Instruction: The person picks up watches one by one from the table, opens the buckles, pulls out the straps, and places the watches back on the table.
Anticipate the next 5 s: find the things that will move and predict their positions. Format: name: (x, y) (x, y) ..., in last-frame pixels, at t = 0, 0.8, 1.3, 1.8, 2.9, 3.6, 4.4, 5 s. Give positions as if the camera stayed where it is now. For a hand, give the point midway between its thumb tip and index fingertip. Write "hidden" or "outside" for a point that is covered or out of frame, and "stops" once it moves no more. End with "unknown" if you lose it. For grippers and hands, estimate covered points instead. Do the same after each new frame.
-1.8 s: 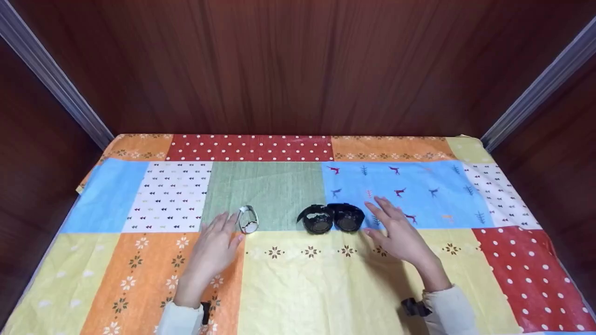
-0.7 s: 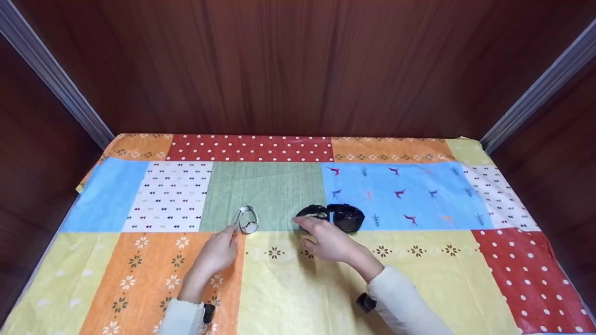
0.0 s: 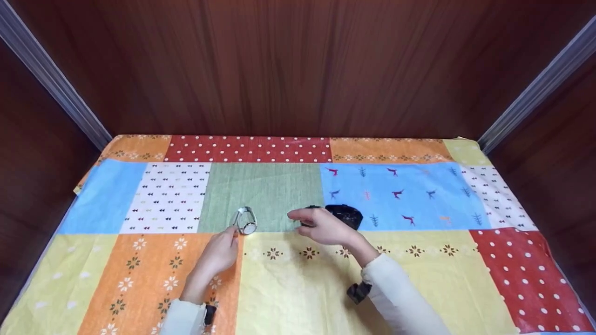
silver metal wristwatch: (246, 221) (246, 221) (246, 221) (246, 221) (250, 225) (261, 224) (296, 221) (315, 216)
left hand: (242, 230) (244, 228) (243, 226) (245, 228) (250, 233) (258, 227) (291, 224) (308, 218)
right hand: (296, 220) (274, 225) (270, 223) (267, 222) (268, 221) (280, 218) (317, 216) (337, 212)

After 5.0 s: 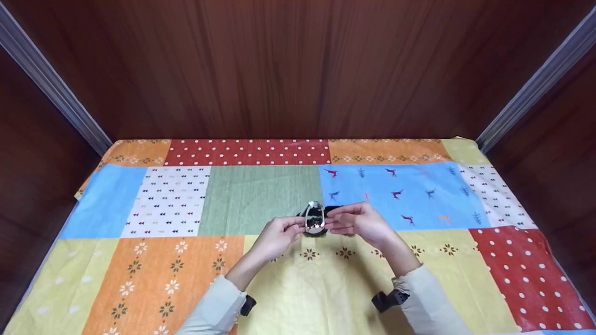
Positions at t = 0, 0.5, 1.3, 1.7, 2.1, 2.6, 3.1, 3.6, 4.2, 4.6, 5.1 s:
silver metal wristwatch: (315, 218) (316, 215) (315, 207) (315, 204) (315, 206) (315, 208) (315, 211) (315, 210) (316, 212) stops
left hand: (308, 220) (308, 217) (309, 207) (307, 204) (309, 203) (312, 205) (314, 208) (315, 204) (316, 208) (323, 206) (323, 205)
right hand: (336, 213) (337, 211) (334, 203) (331, 204) (330, 204) (329, 205) (329, 208) (330, 207) (326, 202) stops

